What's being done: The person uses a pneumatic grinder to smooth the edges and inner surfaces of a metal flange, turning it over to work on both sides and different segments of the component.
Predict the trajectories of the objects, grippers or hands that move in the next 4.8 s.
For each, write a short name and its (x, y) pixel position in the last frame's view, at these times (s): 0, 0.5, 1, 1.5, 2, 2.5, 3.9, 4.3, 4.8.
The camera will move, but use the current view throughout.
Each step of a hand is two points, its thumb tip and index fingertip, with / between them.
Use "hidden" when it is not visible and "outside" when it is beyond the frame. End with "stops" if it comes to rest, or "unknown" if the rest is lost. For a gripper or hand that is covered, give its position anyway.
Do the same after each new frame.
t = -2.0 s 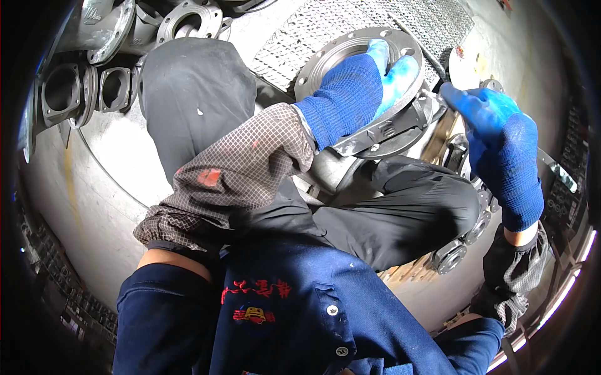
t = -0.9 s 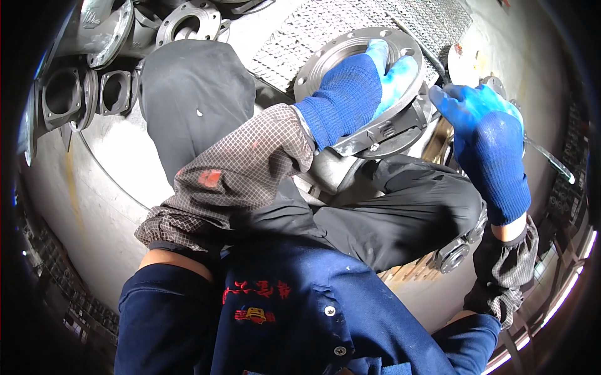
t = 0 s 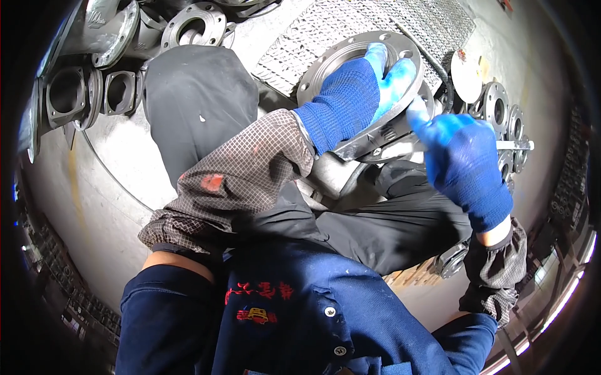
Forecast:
double-flanged metal valve body: (368, 97) (373, 98) (363, 95) (341, 72) (350, 85) (359, 103) stops
flat metal file: (455, 147) (461, 122) (397, 125) (375, 125) (374, 148) (373, 166) (398, 95) stops
left hand: (408, 72)/(380, 58) (405, 71)/(374, 41) (398, 63)/(358, 30) (301, 23)/(320, 19) (321, 38)/(336, 32) (342, 82)/(357, 58) (350, 69)/(351, 52) (363, 68)/(343, 54) (359, 64)/(347, 50)
right hand: (435, 141)/(418, 118) (475, 116)/(460, 99) (399, 108)/(390, 102) (389, 86)/(377, 77) (390, 99)/(380, 93) (405, 107)/(376, 105) (416, 139)/(414, 101) stops

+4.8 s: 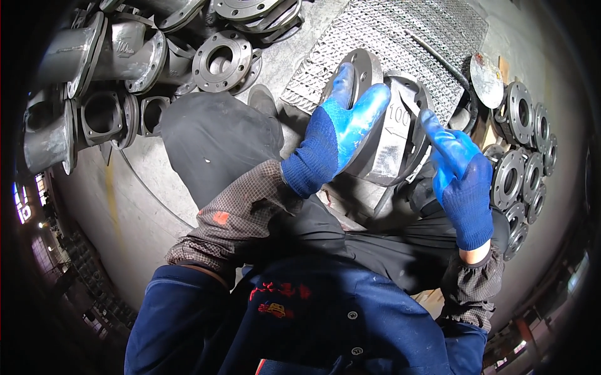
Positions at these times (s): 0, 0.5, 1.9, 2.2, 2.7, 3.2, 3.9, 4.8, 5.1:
double-flanged metal valve body: (383, 122) (385, 119) (374, 120) (375, 119) (375, 117) (369, 118) (375, 122) (369, 126) (371, 126)
flat metal file: (418, 112) (491, 80) (411, 98) (440, 98) (486, 102) (473, 101) (488, 112) (489, 113) (492, 116)
pneumatic pencil grinder with hose: (438, 56) (438, 56) (386, 148) (380, 119) (442, 89) (448, 84) (466, 93) stops
left hand: (373, 84)/(364, 70) (373, 92)/(360, 74) (365, 76)/(383, 59) (384, 100)/(388, 60) (371, 77)/(387, 58) (384, 89)/(386, 64) (400, 102)/(399, 79) (396, 101)/(398, 70) (396, 106)/(404, 79)
right hand: (443, 153)/(429, 117) (487, 101)/(485, 72) (390, 128)/(366, 139) (371, 154)/(397, 147) (449, 129)/(432, 115) (478, 91)/(467, 84) (497, 108)/(492, 101) stops

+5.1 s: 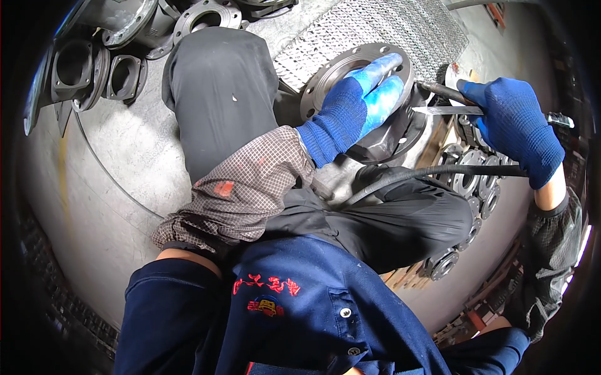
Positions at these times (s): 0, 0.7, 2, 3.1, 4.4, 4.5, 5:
double-flanged metal valve body: (364, 103) (365, 103) (372, 96) (365, 58) (383, 69) (384, 69) (394, 71)
pneumatic pencil grinder with hose: (450, 94) (445, 94) (363, 158) (401, 78) (420, 88) (419, 87) (426, 88)
left hand: (392, 89)/(400, 68) (400, 89)/(392, 64) (376, 68)/(377, 43) (339, 5)/(348, 13) outside/(367, 9) outside/(374, 5) (412, 38)/(391, 17)
right hand: (478, 105)/(471, 98) (473, 108)/(465, 98) (391, 116)/(378, 113) (400, 65)/(389, 65) (423, 78)/(417, 64) (427, 77)/(417, 64) (436, 79)/(427, 67)

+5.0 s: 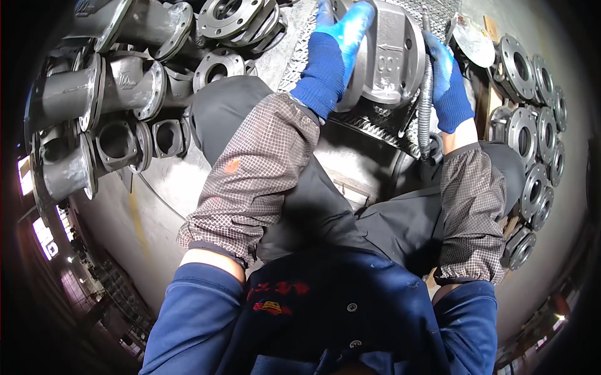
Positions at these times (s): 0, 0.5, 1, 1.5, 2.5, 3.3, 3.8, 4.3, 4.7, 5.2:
double-flanged metal valve body: (380, 54) (361, 38) (354, 33) (356, 32) (369, 44) (373, 46) (367, 38) (349, 28) stops
flat metal file: hidden (485, 80) (475, 81) (466, 83) (454, 82) (452, 81) (463, 86) (451, 79) (423, 78) (497, 70)
pneumatic pencil grinder with hose: (427, 56) (453, 61) (437, 85) (440, 76) (431, 83) (426, 81) (436, 81) (408, 58) (381, 58) (461, 46)
left hand: (366, 14)/(346, 3) outside outside outside (350, 8)/outside (349, 11)/outside outside outside outside outside
right hand: (431, 42)/(419, 33) (465, 83)/(448, 72) (455, 101)/(443, 91) (458, 97)/(446, 89) (454, 96)/(440, 84) (446, 94)/(435, 84) (458, 98)/(450, 93) (425, 90)/(404, 84) (392, 87)/(367, 83) (475, 70)/(449, 61)

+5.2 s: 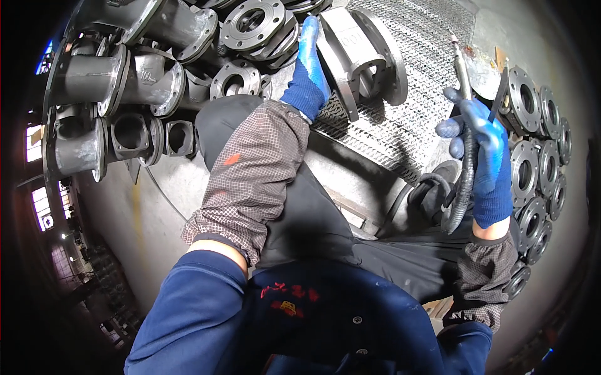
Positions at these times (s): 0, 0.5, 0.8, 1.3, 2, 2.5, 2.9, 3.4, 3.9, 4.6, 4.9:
double-flanged metal valve body: (362, 58) (392, 59) (394, 53) (390, 51) (392, 54) (391, 50) (389, 51) (375, 90) (372, 117) stops
flat metal file: (497, 103) (508, 117) (490, 119) (446, 108) (447, 108) (484, 120) (427, 154) (517, 139) (507, 138) (400, 161) (415, 140)
pneumatic pencil grinder with hose: (464, 80) (480, 97) (460, 90) (420, 90) (423, 91) (458, 90) (410, 126) (495, 100) (482, 121) (374, 131) (446, 67)
left hand: (313, 19)/(339, 19) (366, 6)/(372, 14) outside/(370, 10) (360, 4)/(361, 18) (375, 4)/(346, 28) (360, 7)/(373, 11) (348, 3)/(363, 7) (414, 103)/(409, 61) (371, 166)/(397, 150) (384, 136)/(393, 139) (322, 92)/(320, 88)
right hand: (474, 103)/(452, 94) (489, 117)/(471, 106) (467, 120)/(451, 110) (423, 108)/(413, 102) (424, 109)/(416, 102) (458, 116)/(448, 104) (417, 161)/(417, 133) (495, 130)/(481, 116) (492, 148)/(466, 133) (397, 166)/(404, 155) (441, 73)/(445, 81)

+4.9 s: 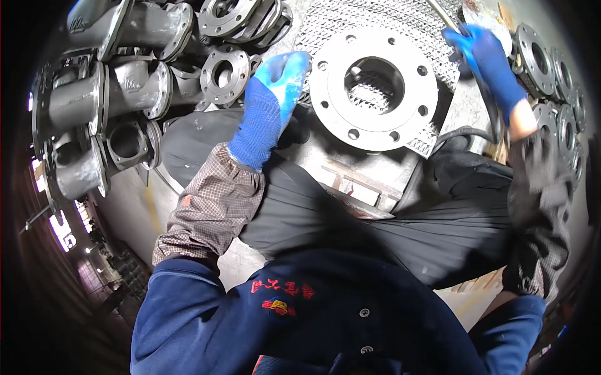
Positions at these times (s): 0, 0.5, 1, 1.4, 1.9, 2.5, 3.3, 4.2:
double-flanged metal valve body: (374, 87) (373, 88) (374, 87) (356, 85) (343, 83) (357, 96) (383, 76) (361, 80)
flat metal file: (423, 107) (440, 75) (408, 41) (413, 36) (422, 29) (440, 89) (435, 91) (453, 75)
pneumatic pencil grinder with hose: (449, 22) hidden hidden hidden hidden (435, 10) (435, 10) hidden
left hand: (307, 64)/(306, 60) (318, 91)/(310, 96) (316, 77)/(327, 89) (290, 72)/(305, 76) (286, 83)/(300, 88) (331, 82)/(311, 62) (382, 28)/(352, 8) (410, 32)/(412, 22)
right hand: (443, 29)/(448, 38) (432, 65)/(430, 61) (413, 44)/(412, 48) (403, 34)/(409, 39) (402, 33)/(401, 34) (425, 75)/(420, 90) (416, 81)/(409, 79) (456, 79)/(448, 95)

